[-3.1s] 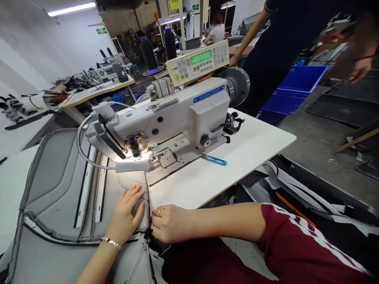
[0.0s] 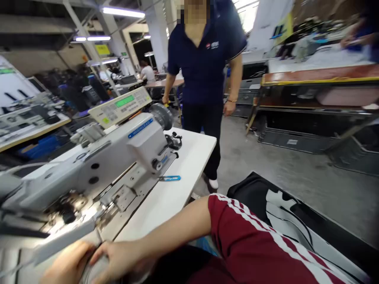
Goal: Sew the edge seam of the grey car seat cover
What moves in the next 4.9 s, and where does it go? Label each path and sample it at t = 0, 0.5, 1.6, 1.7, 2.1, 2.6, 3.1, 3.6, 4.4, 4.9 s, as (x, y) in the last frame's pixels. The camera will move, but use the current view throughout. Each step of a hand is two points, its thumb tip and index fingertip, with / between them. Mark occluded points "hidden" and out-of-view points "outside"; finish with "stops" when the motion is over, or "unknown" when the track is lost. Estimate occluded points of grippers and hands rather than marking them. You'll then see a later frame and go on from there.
grey car seat cover: (15, 273) outside outside outside outside outside outside outside outside outside
right hand: outside/(90, 264) (109, 272)/(108, 269) (104, 262)/(105, 262) (104, 261)/(106, 260) (106, 260)/(110, 258) (106, 261)/(110, 258) (114, 251)/(108, 259) (120, 246)/(112, 252) (119, 241)/(111, 244) (112, 250)/(113, 257)

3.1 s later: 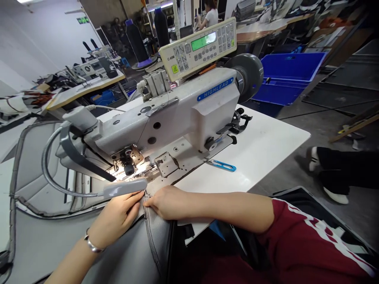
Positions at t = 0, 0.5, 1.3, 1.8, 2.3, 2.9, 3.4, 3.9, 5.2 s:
grey car seat cover: (56, 226) (56, 226) (56, 223) (56, 219) (70, 214) (60, 220) (62, 212) (62, 217) (23, 281)
left hand: (139, 202)/(145, 194) (139, 199)/(145, 194) (141, 196)/(142, 203) (138, 201)/(141, 202) (139, 201)/(143, 198) (137, 196)/(139, 202) (132, 190)/(140, 186) (131, 192)/(141, 186) (90, 224)/(94, 213)
right hand: (154, 208)/(147, 210) (158, 205)/(151, 206) (158, 201)/(150, 199) (152, 206)/(152, 211) (154, 210)/(153, 209) (158, 202)/(155, 204) (151, 198)/(148, 194) (150, 200)/(147, 194) (130, 248)/(127, 235)

